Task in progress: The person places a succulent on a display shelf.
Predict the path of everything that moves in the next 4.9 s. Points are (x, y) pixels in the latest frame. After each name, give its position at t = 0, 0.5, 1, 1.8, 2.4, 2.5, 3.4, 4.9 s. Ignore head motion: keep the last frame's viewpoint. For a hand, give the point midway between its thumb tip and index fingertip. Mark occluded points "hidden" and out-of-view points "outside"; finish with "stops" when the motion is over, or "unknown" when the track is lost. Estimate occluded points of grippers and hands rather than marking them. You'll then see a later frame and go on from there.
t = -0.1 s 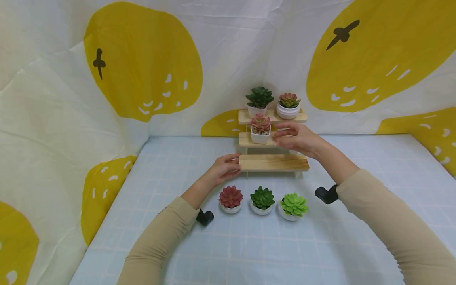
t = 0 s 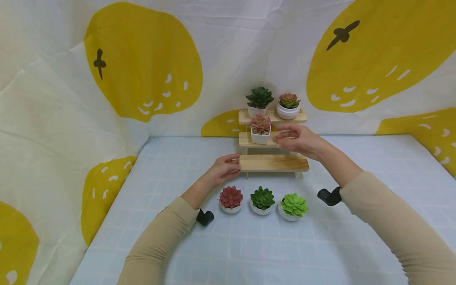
light green succulent in round white pot: (293, 207) (293, 207) (293, 207) (293, 207) (293, 207) (293, 207) (293, 206) (296, 193)
right hand: (278, 136) (292, 149) (298, 165) (302, 188) (299, 202) (298, 204) (292, 209) (295, 196)

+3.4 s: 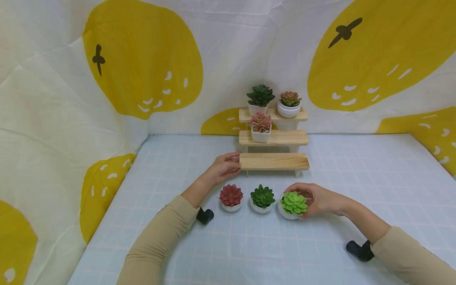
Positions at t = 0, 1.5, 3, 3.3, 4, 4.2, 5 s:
light green succulent in round white pot: (293, 205) (297, 192) (303, 165) (307, 155) (306, 138) (304, 135) (296, 129)
right hand: (293, 208) (296, 195) (301, 166) (307, 156) (304, 138) (303, 136) (295, 129)

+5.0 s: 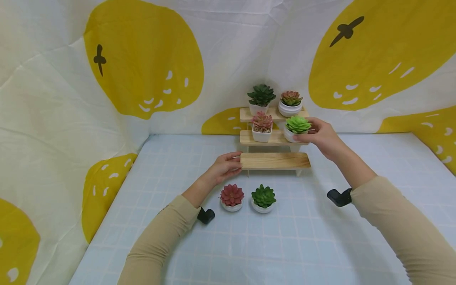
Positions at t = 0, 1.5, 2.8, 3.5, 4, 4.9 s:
right hand: (297, 128) (293, 128) (312, 139) (304, 159) (291, 178) (269, 200)

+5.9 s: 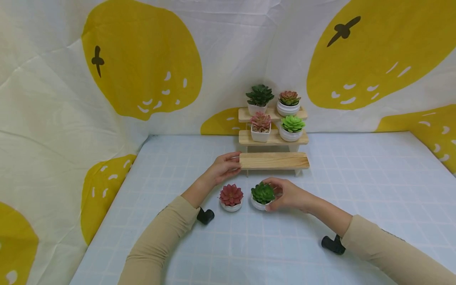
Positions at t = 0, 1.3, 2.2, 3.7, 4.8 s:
dark green succulent in round white pot: (263, 196) (262, 163) (260, 154) stops
right hand: (263, 197) (264, 163) (262, 154) (275, 160) (256, 190)

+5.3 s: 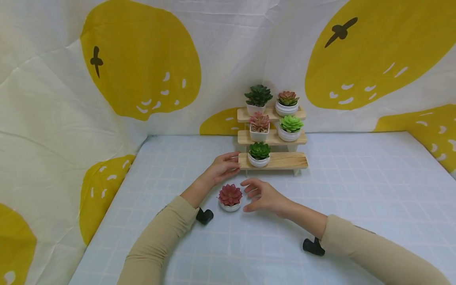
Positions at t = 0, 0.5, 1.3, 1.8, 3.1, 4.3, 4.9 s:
red succulent in round white pot: (230, 198) (230, 198) (230, 197) (234, 196) (268, 194) (282, 172) (288, 160)
right hand: (242, 198) (233, 201) (229, 201) (233, 199) (267, 196) (282, 173) (288, 159)

